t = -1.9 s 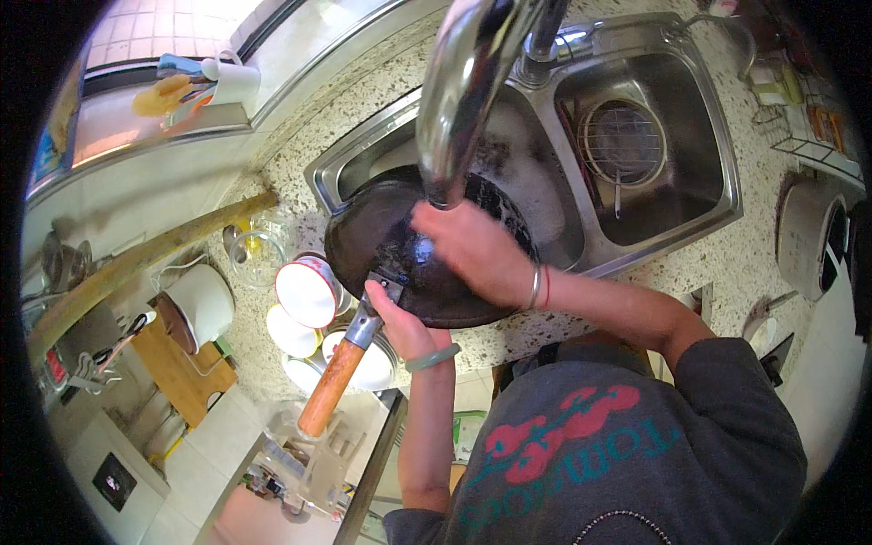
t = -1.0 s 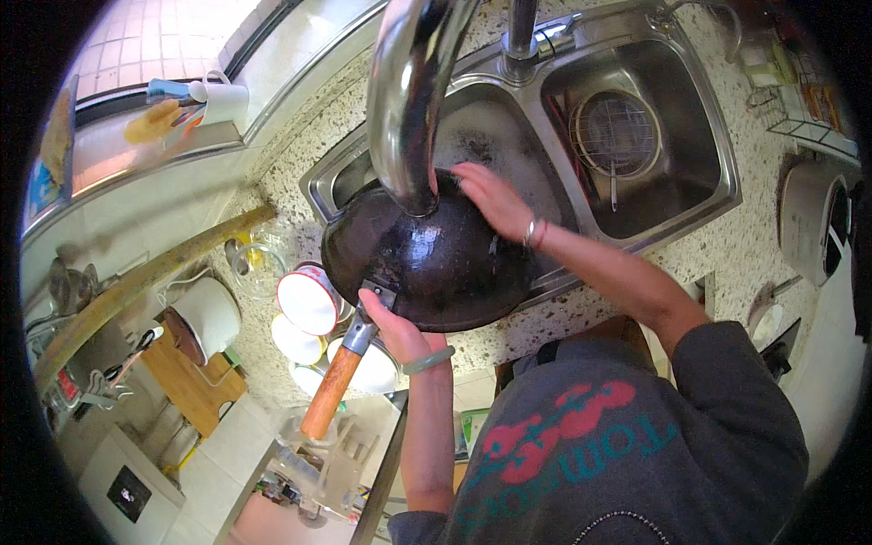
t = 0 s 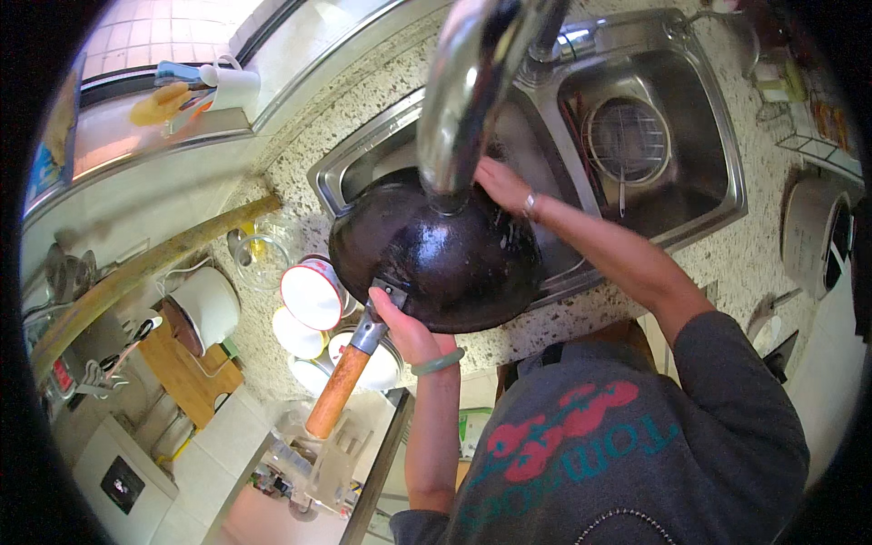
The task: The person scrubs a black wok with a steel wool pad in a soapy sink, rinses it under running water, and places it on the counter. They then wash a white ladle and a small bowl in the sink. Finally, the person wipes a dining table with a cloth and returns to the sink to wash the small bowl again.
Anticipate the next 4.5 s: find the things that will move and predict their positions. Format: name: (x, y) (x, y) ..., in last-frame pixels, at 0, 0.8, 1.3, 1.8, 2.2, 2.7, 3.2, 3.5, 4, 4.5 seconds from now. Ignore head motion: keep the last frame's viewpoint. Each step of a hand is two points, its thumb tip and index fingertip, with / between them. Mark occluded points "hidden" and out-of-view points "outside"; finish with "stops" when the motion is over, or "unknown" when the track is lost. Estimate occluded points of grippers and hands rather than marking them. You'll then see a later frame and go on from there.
black wok with wooden handle: (435, 253) (442, 241) (442, 235) (431, 229) (438, 234) (442, 238) (444, 244) (437, 247) (438, 254) (440, 264)
steel wool pad: hidden hidden hidden (429, 231) hidden hidden hidden (486, 285) (475, 253) (463, 207)
left hand: (372, 288)/(390, 262) (363, 285)/(389, 244) (359, 284)/(388, 240) (360, 267)/(362, 237) (320, 270)/(343, 256) (333, 286)/(359, 273) (339, 297)/(364, 281) (346, 295)/(370, 271) (361, 319)/(370, 276) (378, 327)/(374, 284)
right hand: (465, 172)/(456, 165) (412, 303)/(381, 273) (418, 304)/(385, 278) (450, 251)/(432, 223) (398, 279)/(388, 268) (418, 300)/(410, 296) (439, 314)/(429, 310) (496, 297)/(492, 297) (491, 270)/(490, 267) (469, 218)/(468, 216)

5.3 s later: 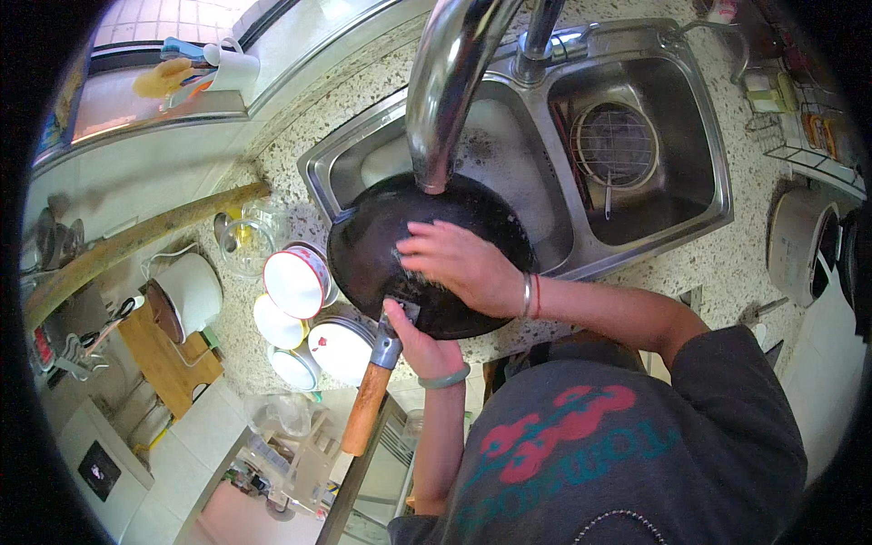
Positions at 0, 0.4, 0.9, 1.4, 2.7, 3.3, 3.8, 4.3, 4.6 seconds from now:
black wok with wooden handle: (431, 256) (431, 252) (420, 254) (407, 257) (463, 208) (451, 209) (440, 212) stops
steel wool pad: (403, 256) (424, 241) (410, 205) (396, 166) hidden hidden hidden hidden hidden
left hand: (388, 303)/(403, 274) (384, 301)/(400, 272) (392, 297)/(400, 275) (411, 340)/(398, 317) (445, 291)/(435, 279) (430, 281)/(427, 272) (397, 281)/(396, 269) (380, 286)/(389, 280) (394, 276)/(390, 271)
right hand: (435, 265)/(413, 250) (454, 233)/(434, 218) (486, 130)/(484, 131) (413, 172)/(402, 161) (450, 108)/(436, 86) (410, 222)/(387, 199) (386, 255)/(360, 230) (381, 240)/(360, 225) (408, 107)/(400, 93)

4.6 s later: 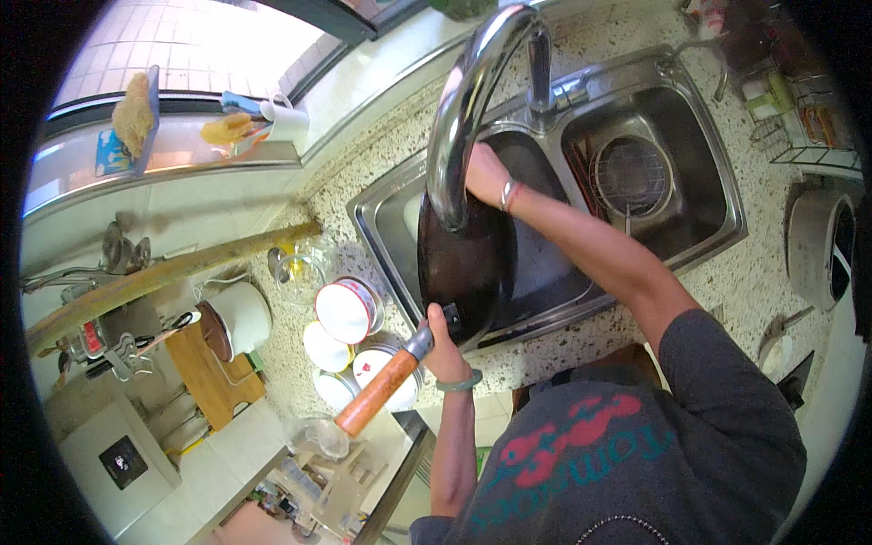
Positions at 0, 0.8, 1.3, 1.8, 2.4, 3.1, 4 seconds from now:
black wok with wooden handle: (467, 256) (449, 308) (494, 311) (506, 312) (507, 308) (503, 305) (504, 301)
left hand: (431, 308)/(428, 305) (393, 402)/(401, 368) (439, 383)/(453, 353) (461, 387)/(473, 358) (467, 383)/(477, 354) stops
right hand: (436, 165)/(428, 152) (462, 186)/(452, 185) (460, 257)/(452, 251) (496, 228)/(488, 220) (483, 328)/(467, 310) (508, 281)/(495, 261) (516, 315)/(498, 295)

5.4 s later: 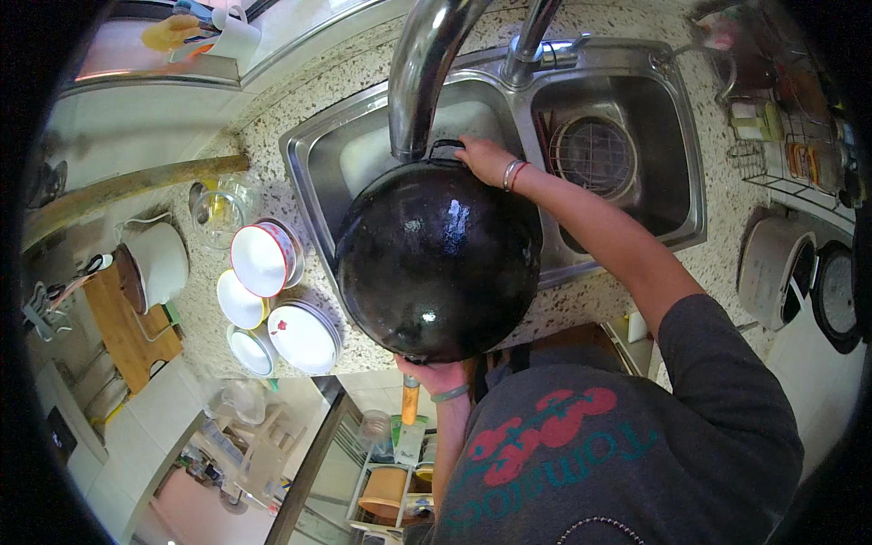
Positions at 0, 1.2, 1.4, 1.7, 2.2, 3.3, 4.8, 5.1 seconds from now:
black wok with wooden handle: (437, 262) (412, 300) (372, 310) (361, 312) (483, 313) (531, 294) (460, 259) (537, 267)
left hand: (396, 350)/(407, 318) (351, 377)/(362, 342) (316, 404)/(324, 366) (321, 433)/(311, 398) (477, 427)/(475, 427) (558, 450)/(563, 465) (407, 452)/(404, 444) (457, 439)/(452, 428)
right hand: (455, 156)/(461, 143) (442, 190)/(435, 182) (444, 239)/(431, 215) (485, 274)/(448, 256) (625, 294)/(544, 275) (606, 305)/(603, 309) (490, 297)/(441, 286) (617, 317)/(580, 270)

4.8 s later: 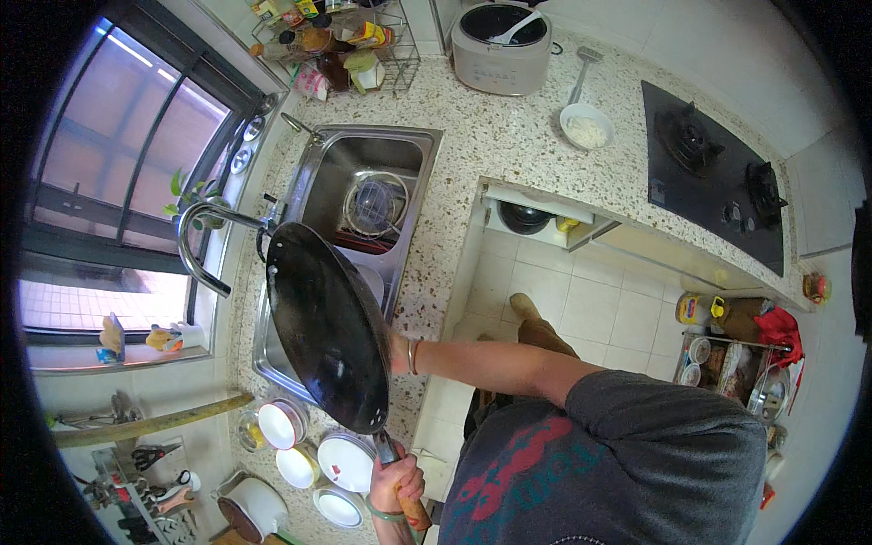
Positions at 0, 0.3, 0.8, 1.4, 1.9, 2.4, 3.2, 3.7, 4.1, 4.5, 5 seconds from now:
black wok with wooden handle: (328, 327) (344, 285) (369, 204) (366, 203) (358, 200) stops
white plastic rice paddle: (514, 29) (514, 29) (514, 29) (514, 29) (514, 29) (514, 29) (509, 21) (375, 87) (333, 339) (362, 346) (353, 346)
left hand: (409, 462)/(400, 457) (419, 416)/(409, 413) (449, 257)/(443, 266) (451, 219)/(450, 228) (430, 215)/(442, 229) (384, 137)/(403, 123) (501, 41)/(509, 45) (393, 99)/(406, 92) (340, 337)/(348, 332) (367, 346)/(375, 348) (364, 341)/(365, 340)
right hand: (356, 324)/(334, 347) (402, 240)/(373, 257) (404, 151)/(417, 147) (390, 146)/(390, 140) (394, 163)/(393, 165) (426, 57)/(421, 60) (528, 26)/(530, 29) (421, 103)/(415, 88) (351, 315)/(341, 307) (392, 329)/(386, 328) (354, 331)/(356, 326)

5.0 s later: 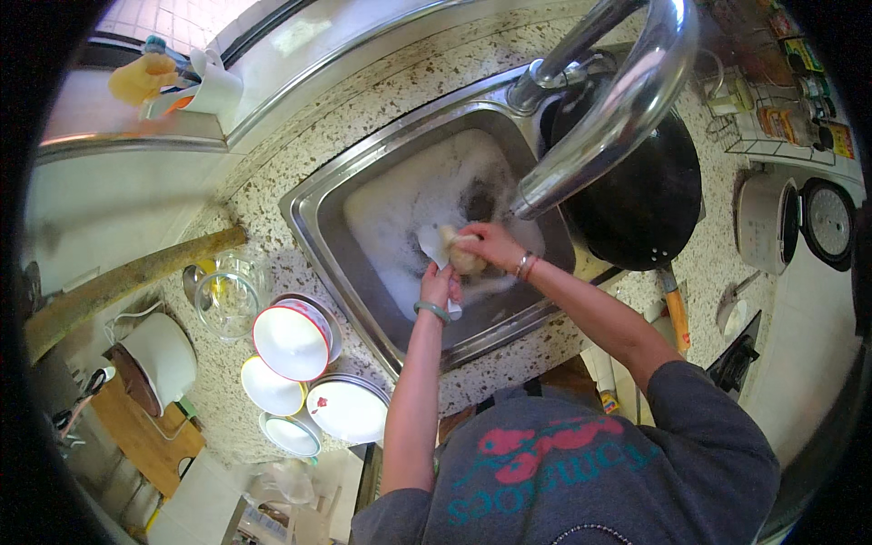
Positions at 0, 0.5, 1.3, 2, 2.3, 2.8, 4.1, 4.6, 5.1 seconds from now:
white plastic rice paddle: (439, 259) (453, 277) (451, 274) (444, 255) (457, 269) (444, 268) (444, 265) (457, 267) (478, 252)
beige dishcloth: (463, 253) (448, 233) (434, 226) (453, 241) (446, 223) (452, 209) (469, 215) stops
left hand: (453, 263)/(454, 261) (463, 290)/(460, 288) (463, 285)/(463, 281) (453, 273)/(451, 268) (467, 286)/(464, 279) (455, 290)/(455, 286) (456, 280)/(459, 268) (465, 285)/(466, 282) (471, 283)/(471, 269)
right hand: (461, 250)/(460, 240) (444, 218)/(451, 209) (428, 222)/(435, 215) (440, 255)/(446, 250) (442, 223)/(447, 223) (453, 207)/(458, 203) (470, 214)/(474, 211) (454, 209)/(461, 210) (463, 216)/(466, 216)

